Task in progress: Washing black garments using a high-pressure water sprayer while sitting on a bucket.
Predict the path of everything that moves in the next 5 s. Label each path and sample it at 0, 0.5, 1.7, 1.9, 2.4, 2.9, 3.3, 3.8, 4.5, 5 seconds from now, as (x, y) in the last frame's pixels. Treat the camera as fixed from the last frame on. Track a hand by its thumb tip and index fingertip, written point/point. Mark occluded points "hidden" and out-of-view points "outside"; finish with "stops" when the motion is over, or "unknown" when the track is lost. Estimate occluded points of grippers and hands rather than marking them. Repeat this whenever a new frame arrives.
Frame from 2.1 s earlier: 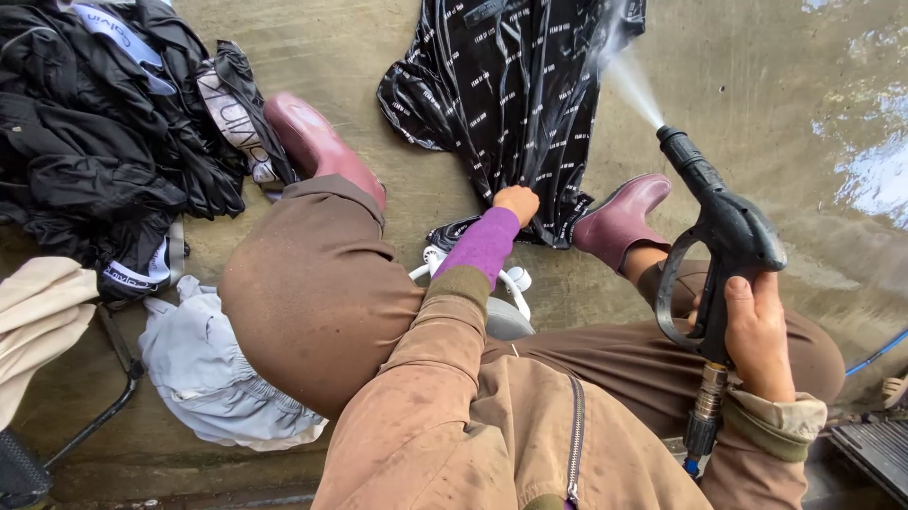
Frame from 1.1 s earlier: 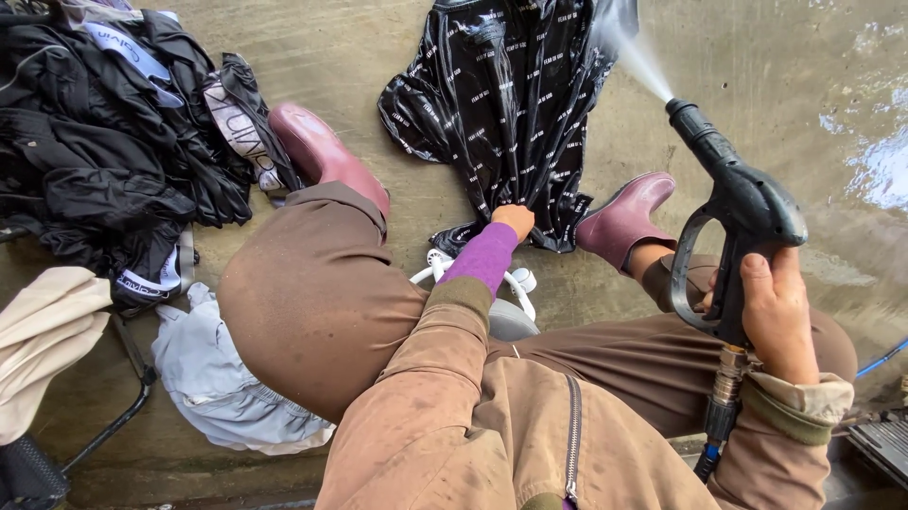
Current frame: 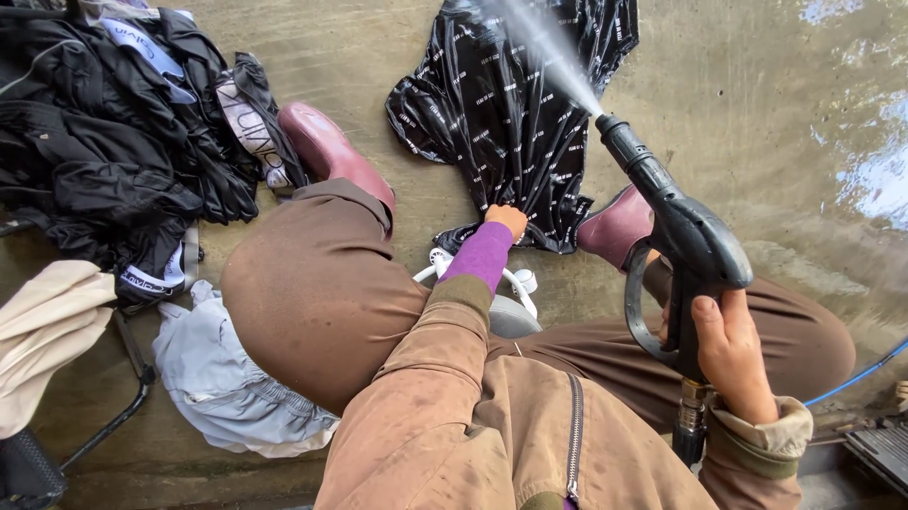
black pressure washer spray gun: (690, 249) (676, 253) (620, 286) (621, 290) (619, 295) (653, 289) (716, 256) (683, 227) (613, 225) (585, 237)
black shirt with white lettering: (514, 105) (512, 105) (519, 99) (518, 100) (516, 99) (516, 101) (512, 103) (490, 61) (530, 26) outside
left hand: (512, 232)/(516, 230) (512, 229)/(515, 230) (518, 234)/(521, 230) (518, 234)/(521, 231) (514, 238)/(520, 228) (514, 230)/(520, 228) (502, 190)/(502, 192) (458, 78)/(400, 59) (527, 38)/(538, 7) (265, 5)/outside
right hand: (702, 295)/(696, 280) (688, 296)/(681, 280) (641, 332)/(645, 303) (643, 343)/(642, 324) (641, 351)/(638, 335) (669, 332)/(666, 318) (723, 296)/(716, 284) (679, 270)/(673, 249) (605, 247)/(620, 219) (574, 252)/(595, 214)

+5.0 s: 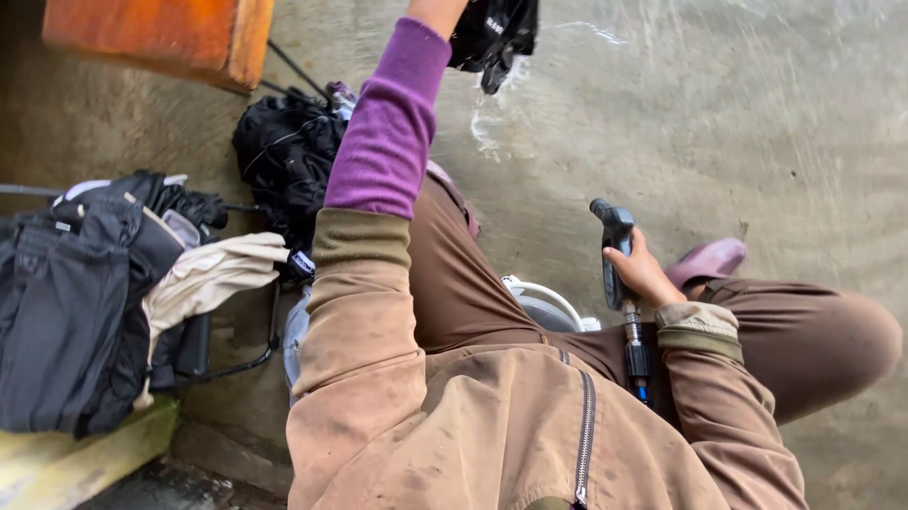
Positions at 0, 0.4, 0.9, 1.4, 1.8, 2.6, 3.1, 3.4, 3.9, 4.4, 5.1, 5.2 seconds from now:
black pressure washer spray gun: (616, 241) (592, 239) (596, 238) (574, 250) (576, 268) (582, 242) (615, 216) (614, 222) (602, 222) (615, 229) (609, 216) (615, 213)
black shirt with white lettering: (494, 34) (429, 58) (47, 267) (205, 177) stops
black underwear with gray waistband: (401, 176) (401, 176) (401, 176) (401, 176) (399, 167) (447, 40) (501, 143) stops
left hand: (409, 27)/(410, 13) (218, 171)/(217, 163) (70, 310)/(77, 302) (347, 225)/(353, 217) (390, 179)/(393, 181) (448, 24)/(445, 23) (537, 225)/(537, 204) (545, 226)/(544, 202) (547, 230)/(550, 220) stops
right hand: (602, 247)/(628, 227) (581, 248)/(605, 226) (584, 248)/(606, 230) (568, 251)/(591, 239) (562, 249)/(573, 242) (571, 242)/(584, 234) (617, 241)/(629, 212) (620, 254)/(625, 242) (608, 256)/(614, 252) (622, 265)/(636, 261) (616, 247)/(623, 248) (622, 247)/(634, 243)

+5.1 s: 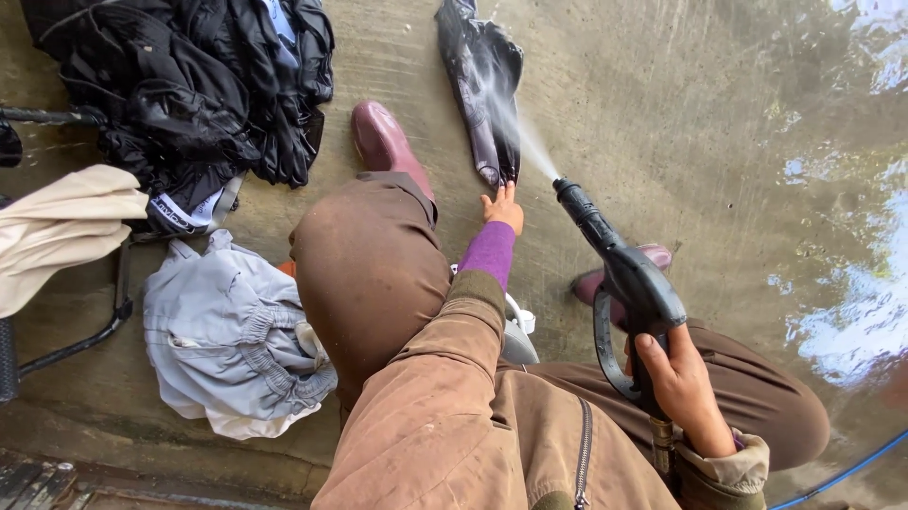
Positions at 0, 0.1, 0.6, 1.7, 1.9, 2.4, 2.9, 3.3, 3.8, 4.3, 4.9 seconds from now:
black pressure washer spray gun: (637, 289) (644, 287) (638, 303) (640, 316) (660, 318) (689, 316) (677, 322) (637, 327) (630, 328) (617, 323) (631, 322)
black underwear with gray waistband: (484, 91) (482, 93) (483, 90) (453, 92) (460, 96) (460, 95) (498, 71) (490, 81) (485, 82) (483, 86) (480, 90)
left hand: (510, 221)/(514, 213) (510, 222)/(513, 212) (506, 222)/(511, 210) (508, 216)/(512, 205) (506, 216)/(512, 205) (563, 164)/(544, 149) (503, 146)/(489, 135) (504, 177)/(501, 180) (503, 181)/(499, 180) (489, 186)/(493, 189) (487, 192)/(488, 191)
right hand: (644, 336)/(642, 328) (651, 338)/(653, 323) (645, 350)/(652, 326) (647, 370)/(655, 349) (661, 369)/(677, 340) (690, 371)/(701, 347) (674, 379)/(685, 352) (638, 378)/(646, 358) (634, 377)/(642, 356) (624, 372)/(633, 349) (633, 374)/(641, 356)

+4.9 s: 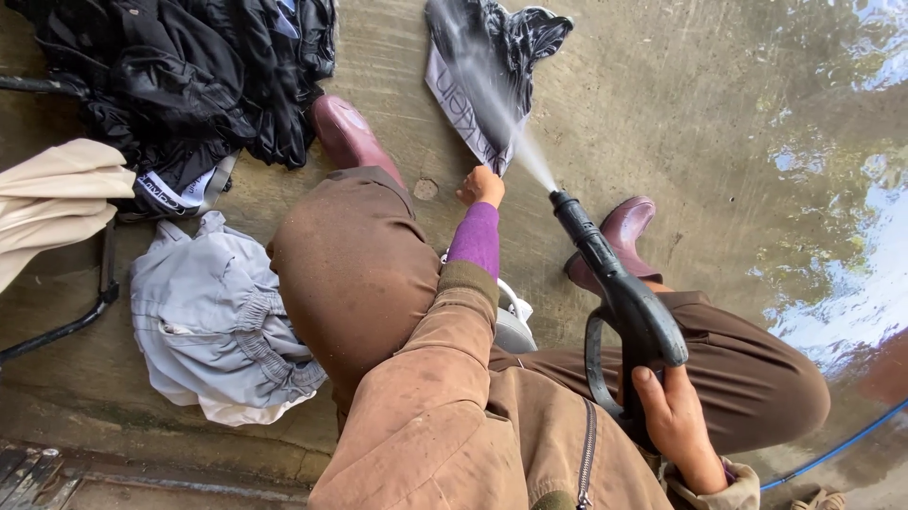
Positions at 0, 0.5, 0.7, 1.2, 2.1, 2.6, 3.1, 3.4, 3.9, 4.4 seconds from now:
black pressure washer spray gun: (641, 317) (659, 319) (669, 317) (667, 307) (655, 317) (641, 320) (671, 295) (681, 301) (700, 310) (627, 321)
black underwear with gray waistband: (490, 71) (492, 80) (491, 79) (491, 112) (496, 131) (495, 130) (487, 126) (484, 130) (530, 114) (498, 117)
left hand: (492, 179)/(492, 177) (498, 191)/(499, 190) (498, 191)/(499, 193) (499, 214)/(494, 211) (499, 230)/(498, 223) (498, 226)/(497, 220) (503, 217)/(501, 213) (523, 152)/(532, 147) (512, 90)/(510, 84) (490, 182)/(497, 182)
right hand: (643, 370)/(649, 352) (662, 373)/(673, 344) (667, 373)/(680, 341) (668, 361)/(673, 340) (658, 368)/(669, 341) (646, 368)/(653, 353) (665, 351)/(670, 336) (677, 344)/(665, 343) (690, 355)/(682, 335) (633, 365)/(635, 357)

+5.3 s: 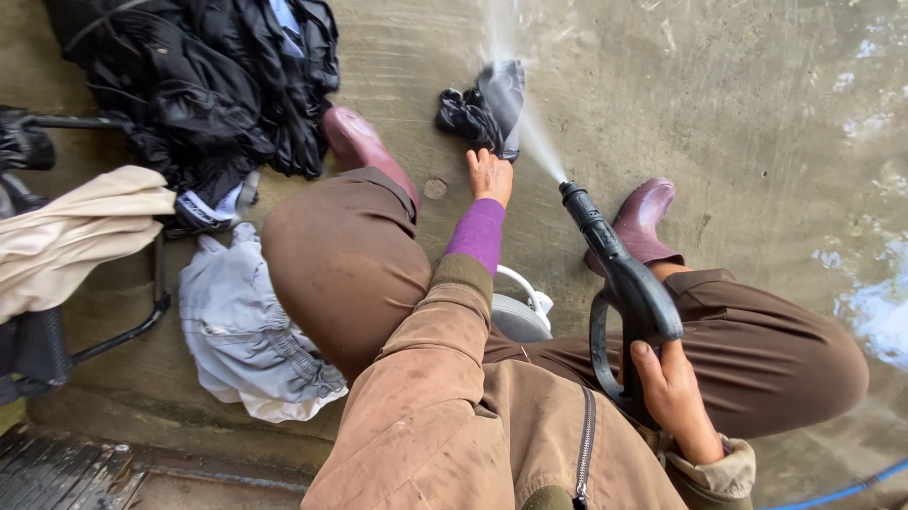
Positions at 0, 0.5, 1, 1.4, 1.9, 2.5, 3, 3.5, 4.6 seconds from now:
black pressure washer spray gun: (637, 297) (585, 267) (573, 264) (556, 264) (551, 267) (554, 268) (558, 262) (550, 248) (540, 251)
black underwear with gray waistband: (484, 111) hidden hidden hidden hidden outside hidden hidden hidden
black underwear with pale blue waistband: (207, 198) (207, 198) (207, 198) (196, 208) (184, 174) outside (486, 62) (461, 46) (497, 43)
right hand: (640, 344)/(645, 330) (588, 301)/(592, 277) (577, 297)/(582, 278) (558, 286)/(559, 277) (547, 277)/(552, 265) (550, 284)/(562, 262) (553, 279)/(565, 257) (547, 268)/(557, 248) (538, 273)/(547, 248)

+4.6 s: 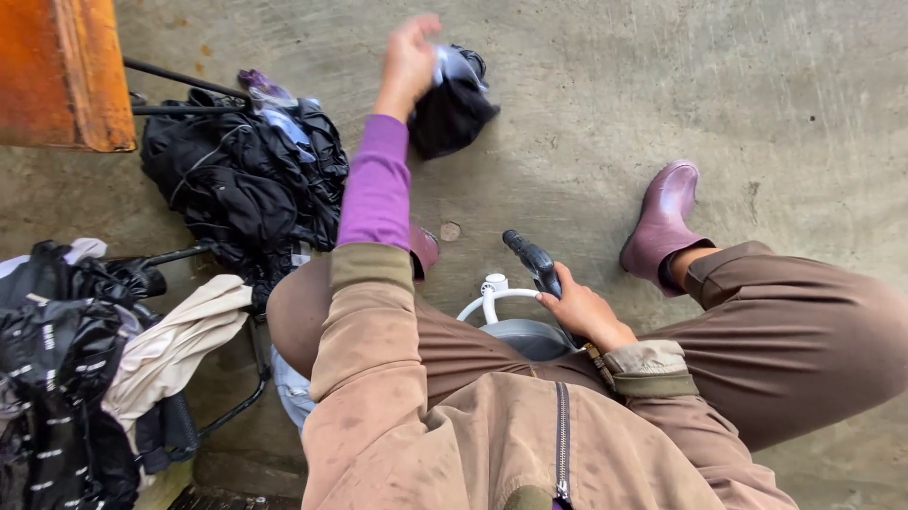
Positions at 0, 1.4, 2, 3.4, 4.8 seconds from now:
black pressure washer spray gun: (541, 272) (594, 286) (611, 290) (619, 300) (624, 309)
black underwear with pale blue waistband: (451, 102) (438, 121) (433, 122) stops
left hand: (422, 47)/(440, 27) (528, 227)/(528, 217) (527, 232)/(532, 217) (526, 230)/(535, 216) (527, 232)/(526, 212)
right hand: (541, 295)/(550, 268) (609, 336)/(618, 312) (626, 340)/(637, 309) (631, 351)/(648, 320) (644, 363)/(653, 336)

